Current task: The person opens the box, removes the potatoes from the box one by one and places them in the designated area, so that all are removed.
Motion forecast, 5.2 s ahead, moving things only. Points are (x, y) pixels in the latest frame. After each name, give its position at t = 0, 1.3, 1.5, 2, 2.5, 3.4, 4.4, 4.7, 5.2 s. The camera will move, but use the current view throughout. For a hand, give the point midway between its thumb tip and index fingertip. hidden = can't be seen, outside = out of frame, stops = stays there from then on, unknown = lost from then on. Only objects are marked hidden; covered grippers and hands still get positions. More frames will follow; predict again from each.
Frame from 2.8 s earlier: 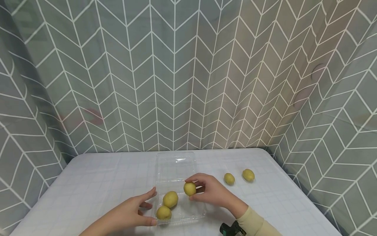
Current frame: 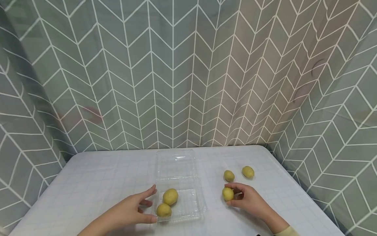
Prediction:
right hand: (225, 196) (224, 197) (225, 196) (225, 195) (226, 194) (217, 178) (188, 183) (182, 186) (175, 190)

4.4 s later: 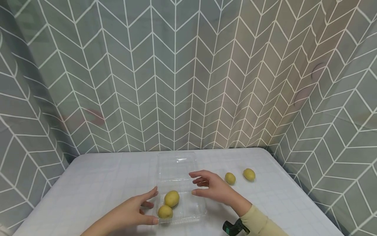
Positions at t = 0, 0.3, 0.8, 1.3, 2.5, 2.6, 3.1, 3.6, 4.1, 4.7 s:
large oval yellow potato: (171, 199) (171, 199) (171, 199) (171, 199) (172, 199) (173, 200) (172, 201) (174, 201) (175, 198) (178, 191)
right hand: (190, 185) (184, 188) (176, 192) (171, 195) (168, 204) (168, 205) (168, 206) (169, 207) (170, 203) (172, 195)

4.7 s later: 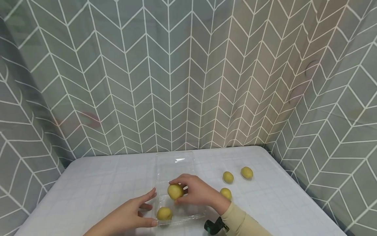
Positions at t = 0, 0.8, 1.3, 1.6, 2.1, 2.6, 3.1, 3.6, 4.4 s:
large oval yellow potato: (176, 191) (188, 188) (200, 184) (208, 184) (218, 183) (231, 181) (241, 185) (246, 187) (247, 191)
right hand: (170, 195) (183, 191) (195, 186) (203, 187) (214, 186) (227, 184) (237, 186) (243, 187) (244, 192)

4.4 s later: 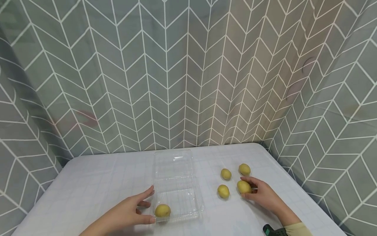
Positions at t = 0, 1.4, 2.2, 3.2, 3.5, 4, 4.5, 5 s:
right hand: (241, 189) (242, 187) (245, 176) (206, 173) (197, 176) (185, 183) (174, 188) (166, 195)

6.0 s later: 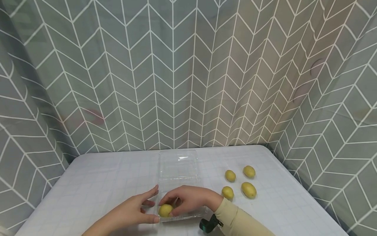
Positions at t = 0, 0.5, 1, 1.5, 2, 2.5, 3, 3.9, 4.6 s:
small yellow potato: (166, 210) (169, 206) (173, 195) (184, 187) (198, 183) (213, 179) (230, 179) (256, 178) (266, 183)
right hand: (163, 214) (164, 211) (168, 200) (180, 191) (194, 187) (209, 183) (227, 182) (254, 180) (263, 184)

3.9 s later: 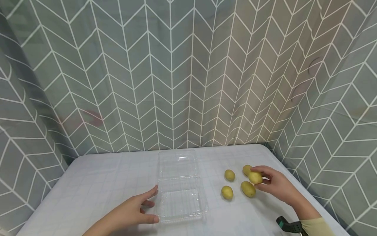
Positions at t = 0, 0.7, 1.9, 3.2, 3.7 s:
small yellow potato: (255, 178) (265, 182) (266, 187) (263, 185) (262, 185)
right hand: (253, 179) (262, 183) (262, 190) (262, 187) unknown

